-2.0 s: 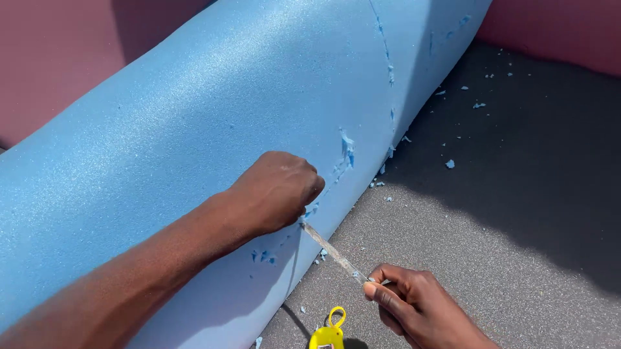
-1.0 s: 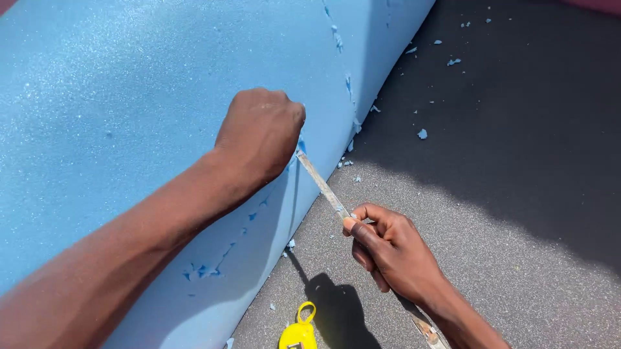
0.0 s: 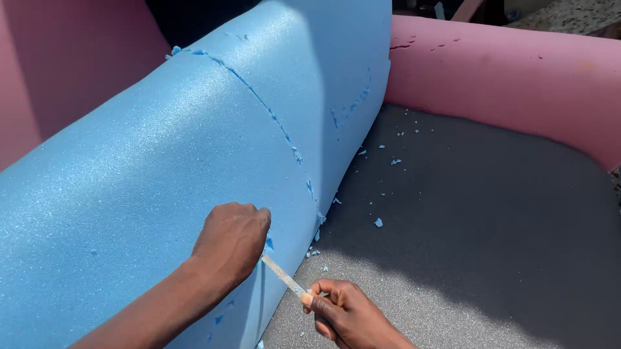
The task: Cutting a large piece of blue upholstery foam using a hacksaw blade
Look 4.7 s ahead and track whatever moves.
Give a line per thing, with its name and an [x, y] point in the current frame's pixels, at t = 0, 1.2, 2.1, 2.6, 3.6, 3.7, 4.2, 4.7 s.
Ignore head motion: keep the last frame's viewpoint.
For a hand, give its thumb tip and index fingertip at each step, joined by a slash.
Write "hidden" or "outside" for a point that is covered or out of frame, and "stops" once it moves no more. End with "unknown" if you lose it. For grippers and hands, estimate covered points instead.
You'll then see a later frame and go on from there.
metal hacksaw blade: [291, 283] [273, 259] [279, 261] [279, 265] [344, 323] [363, 325] [349, 316] [331, 312]
left hand: [242, 230]/[249, 237] [258, 244]/[259, 241] [252, 235]/[262, 241] [250, 234]/[260, 245] [259, 230]/[261, 232] stops
right hand: [298, 294]/[306, 313] [270, 260]/[278, 275] [281, 264]/[292, 284] [283, 269]/[290, 288] [267, 263]/[272, 278] [274, 267]/[281, 282] [276, 270]/[279, 291] [266, 266]/[273, 286]

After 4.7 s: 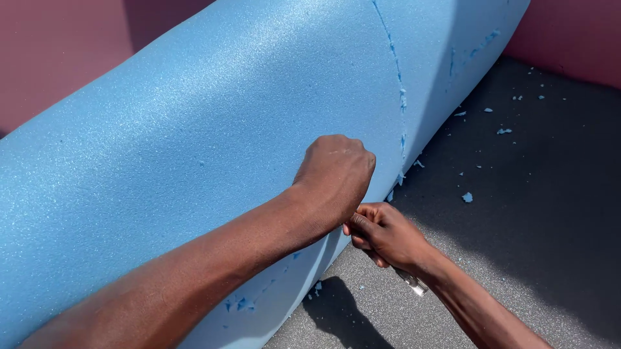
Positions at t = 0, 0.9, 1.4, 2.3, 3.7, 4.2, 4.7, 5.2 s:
metal hacksaw blade: [411, 281] [402, 287] [414, 312] [377, 307] [372, 334] [365, 337] [294, 285] [279, 281]
left hand: [347, 177]/[347, 181] [347, 176]/[349, 181] [346, 173]/[354, 184] [346, 179]/[357, 191] [351, 180]/[364, 187] [353, 184]/[365, 190] [352, 176]/[365, 186] [357, 170]/[367, 181]
right hand: [345, 218]/[350, 239] [333, 223]/[345, 245] [333, 233]/[340, 257] [328, 252]/[321, 265] [305, 265]/[306, 290] [302, 275]/[299, 293] [292, 286]/[299, 318] [288, 294]/[286, 319]

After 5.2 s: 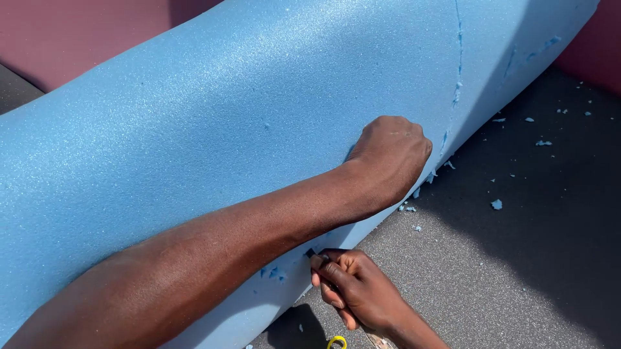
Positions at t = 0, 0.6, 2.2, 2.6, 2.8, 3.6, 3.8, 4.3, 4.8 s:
metal hacksaw blade: [311, 255] [311, 269] [297, 281] [378, 287] [408, 289] [420, 259] [421, 258] [413, 207] [410, 212]
left hand: [399, 158]/[406, 170] [403, 160]/[411, 171] [405, 157]/[415, 167] [382, 159]/[385, 171] [368, 164]/[376, 173] [368, 158]/[372, 171] [367, 160]/[372, 170] [382, 159]/[379, 163] [381, 161]/[378, 163]
right hand: [319, 268]/[315, 291] [310, 274]/[313, 303] [298, 287]/[301, 319] unknown

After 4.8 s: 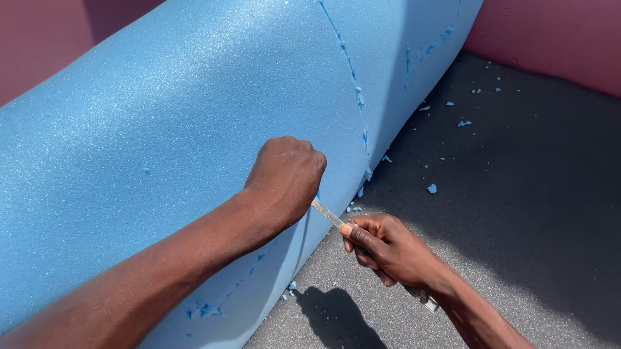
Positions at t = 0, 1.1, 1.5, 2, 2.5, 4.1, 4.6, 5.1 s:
metal hacksaw blade: [335, 220] [324, 207] [326, 213] [326, 219] [321, 217] hidden [347, 274] [301, 238]
left hand: [302, 174]/[299, 177] [306, 177]/[303, 179] [308, 176]/[304, 178] [310, 178]/[315, 186] [298, 187]/[310, 195] [302, 187]/[312, 189] [302, 181]/[311, 195] [308, 180]/[318, 188]
right hand: [343, 233]/[348, 254] [330, 214]/[335, 233] [328, 215]/[334, 232] [323, 224]/[327, 248] [321, 217]/[327, 243] unknown

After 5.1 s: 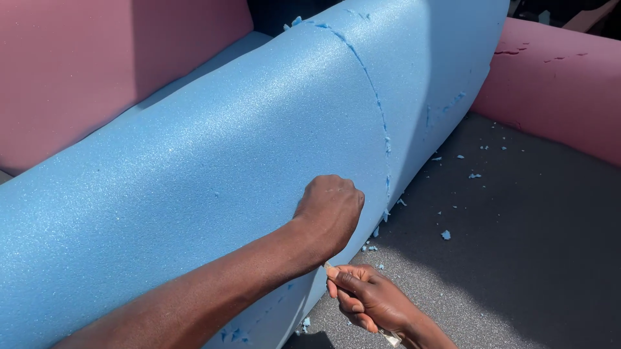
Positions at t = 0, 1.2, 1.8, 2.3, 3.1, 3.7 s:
metal hacksaw blade: [328, 267] [319, 289] [305, 284] outside [296, 315] outside
right hand: [326, 269]/[329, 294] [319, 291]/[319, 320] [304, 290]/[302, 317] [300, 287]/[297, 315] [302, 330]/outside [268, 312]/outside

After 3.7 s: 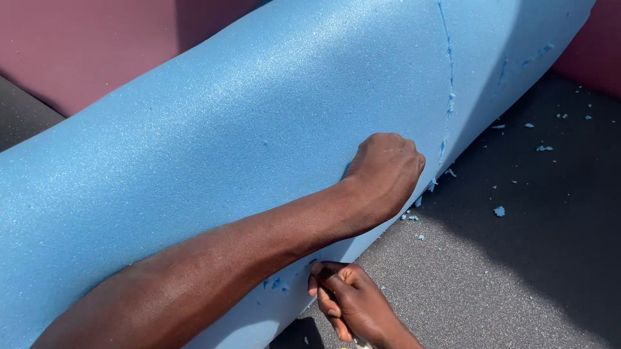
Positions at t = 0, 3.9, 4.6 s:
metal hacksaw blade: [361, 342] outside outside
left hand: [394, 171]/[404, 179] [475, 276]/[454, 236] [485, 281]/[467, 242]
right hand: [312, 266]/[320, 305] outside outside

